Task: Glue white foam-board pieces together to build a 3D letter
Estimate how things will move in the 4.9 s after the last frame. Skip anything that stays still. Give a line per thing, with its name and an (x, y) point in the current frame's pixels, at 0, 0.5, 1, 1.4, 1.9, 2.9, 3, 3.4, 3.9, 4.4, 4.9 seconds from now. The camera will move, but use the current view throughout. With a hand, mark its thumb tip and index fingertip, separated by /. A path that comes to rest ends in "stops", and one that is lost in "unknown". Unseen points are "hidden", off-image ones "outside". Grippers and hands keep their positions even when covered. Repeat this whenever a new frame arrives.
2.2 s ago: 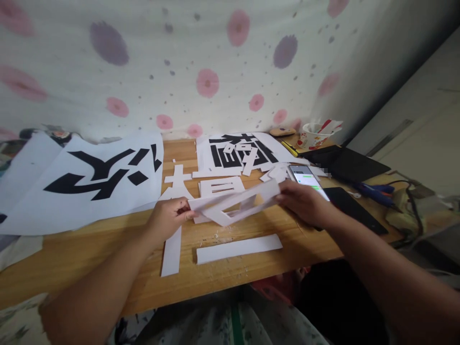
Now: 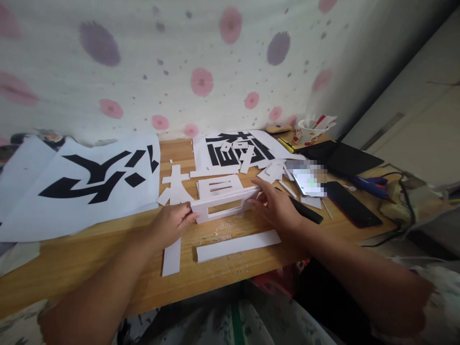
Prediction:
stack of white foam-board rectangular frames: (224, 205) (225, 205) (220, 196) (222, 197) (222, 196) (225, 205) (225, 204) (224, 195) (226, 191) (230, 201) (218, 197)
left hand: (196, 212)/(191, 222) (198, 214)/(193, 222) (194, 204)/(193, 211) (195, 206)/(196, 210) (194, 206)/(196, 208) (199, 217)/(197, 219) (198, 216)/(198, 219) (200, 212)/(196, 219) (204, 215)/(203, 220) (193, 204)/(198, 212) (195, 206)/(193, 211)
right hand: (250, 200)/(248, 186) (254, 197)/(247, 184) (247, 206)/(247, 176) (246, 208)/(248, 176) (250, 203)/(250, 177) (249, 205)/(255, 211) (250, 205)/(254, 210) (257, 190)/(260, 198) (251, 198)/(241, 197) (253, 196)/(249, 196) (232, 197)/(228, 195)

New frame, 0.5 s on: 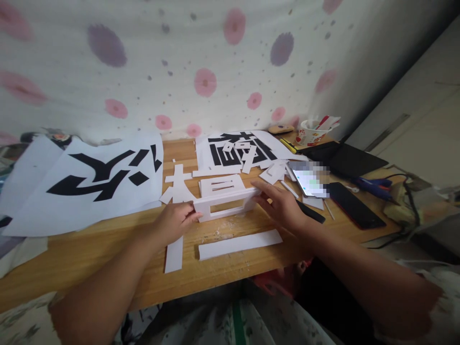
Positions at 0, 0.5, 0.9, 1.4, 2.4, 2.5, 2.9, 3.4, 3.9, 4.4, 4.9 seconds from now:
stack of white foam-board rectangular frames: (227, 204) (222, 196) (224, 197) (224, 195) (227, 204) (227, 203) (226, 194) (228, 190) (232, 200) (220, 197) (231, 195)
left hand: (200, 213)/(195, 221) (197, 203)/(195, 209) (197, 205)/(198, 209) (196, 205)/(198, 207) (201, 216)/(200, 218) (200, 215)/(200, 218) (202, 211)/(199, 218) (207, 213)/(205, 219) (196, 203)/(200, 211) (197, 205)/(195, 210) (203, 209)/(199, 191)
right hand: (255, 197)/(249, 184) (249, 205)/(249, 176) (248, 208)/(250, 176) (252, 203)/(252, 177) (251, 205)/(256, 211) (251, 205)/(256, 210) (259, 190)/(262, 197) (253, 198)/(243, 196) (255, 195)/(251, 196) (235, 196)/(231, 194) (255, 196)/(247, 196)

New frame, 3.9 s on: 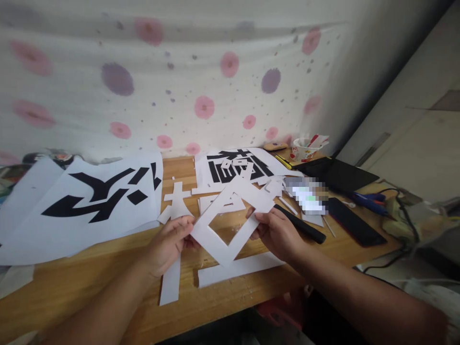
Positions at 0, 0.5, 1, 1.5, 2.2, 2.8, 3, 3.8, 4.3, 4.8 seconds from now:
stack of white foam-board rectangular frames: (231, 219) (219, 216) (230, 213) (229, 225) (232, 223) (231, 221) (233, 218) (222, 227) (221, 232) (217, 230)
left hand: (195, 223)/(199, 231) (197, 225)/(194, 230) (202, 229)/(198, 210) (207, 230)/(207, 233) (199, 229)/(199, 233) (201, 232)/(200, 238) (201, 231)/(200, 234) (189, 233)/(200, 222) (179, 227)/(200, 214) (200, 231)/(200, 216)
right hand: (254, 215)/(250, 215) (234, 216)/(230, 213) (254, 214)/(246, 215) (248, 218)/(239, 218) (261, 220)/(257, 217) (256, 216)/(264, 218) (258, 204)/(265, 213) (242, 213)/(245, 194) (235, 222)/(241, 222) (232, 223)/(233, 219)

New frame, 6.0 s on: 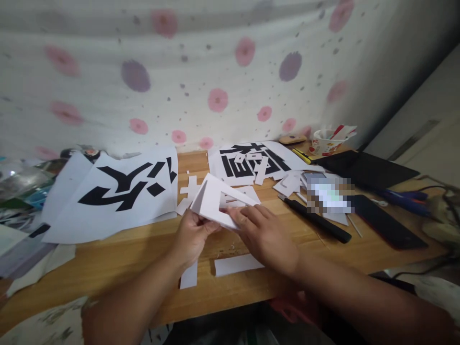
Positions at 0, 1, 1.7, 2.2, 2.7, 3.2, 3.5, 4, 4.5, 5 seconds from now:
stack of white foam-board rectangular frames: (227, 205) (236, 212) (237, 216) (238, 215) (239, 215) (241, 213) (240, 212) (241, 212) (239, 220) (235, 206)
left hand: (223, 219)/(217, 207) (215, 221)/(215, 220) (213, 220)/(208, 231) (214, 224)/(206, 236) (216, 225)/(208, 239) (216, 226)/(207, 241) (219, 228)/(208, 238) (219, 229)/(209, 241) (219, 239)/(231, 227) (211, 225)/(222, 210)
right hand: (237, 227)/(225, 209) (244, 230)/(234, 222) (259, 216)/(262, 213) (258, 214)/(271, 219) (259, 213)/(268, 219) (261, 207)/(270, 213) (267, 197)/(264, 207) (271, 199)/(265, 207) (281, 215)/(274, 214) (259, 202)/(251, 211)

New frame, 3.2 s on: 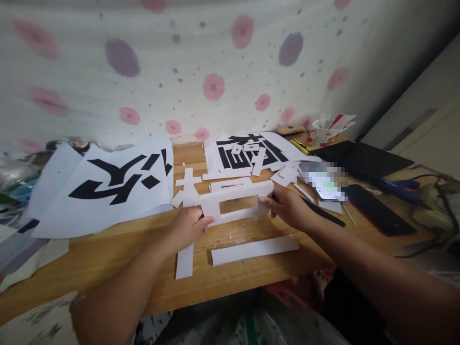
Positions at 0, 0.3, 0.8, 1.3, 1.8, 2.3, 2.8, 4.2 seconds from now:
stack of white foam-board rectangular frames: (238, 203) (237, 203) (238, 203) (236, 210) (231, 197) (241, 205) (324, 274) (346, 334)
left hand: (212, 217)/(204, 232) (215, 219)/(205, 229) (215, 219)/(206, 232) (216, 229)/(227, 218) (208, 216)/(219, 201) (211, 226)/(217, 193) (289, 242)/(297, 240) (314, 331)/(336, 343)
right hand: (258, 197)/(267, 203) (264, 187)/(261, 197) (268, 189)/(261, 197) (278, 204)/(271, 204) (256, 191)/(247, 201) (259, 191)/(255, 202) (337, 234)/(315, 248) (374, 310)/(324, 290)

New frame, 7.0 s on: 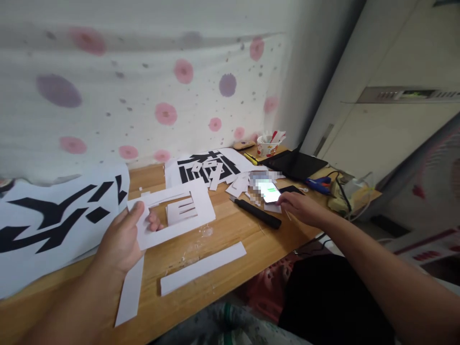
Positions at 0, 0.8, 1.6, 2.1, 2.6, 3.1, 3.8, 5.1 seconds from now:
stack of white foam-board rectangular frames: (172, 212) (180, 223) (191, 222) (190, 221) (193, 220) (190, 224) (187, 225) (179, 221)
left hand: (149, 201)/(143, 216) (159, 212)/(153, 224) (172, 227)/(174, 219) (167, 227)/(163, 225) (175, 228)/(176, 226) (172, 227)/(175, 228) (163, 219)/(170, 224) (140, 209)/(155, 219)
right hand: (283, 204)/(278, 206) (273, 194)/(269, 189) (218, 209)/(212, 206) (219, 205)/(218, 205) (217, 208)/(216, 202) (210, 208)/(202, 200) (208, 209)/(197, 202) (200, 240)/(191, 218)

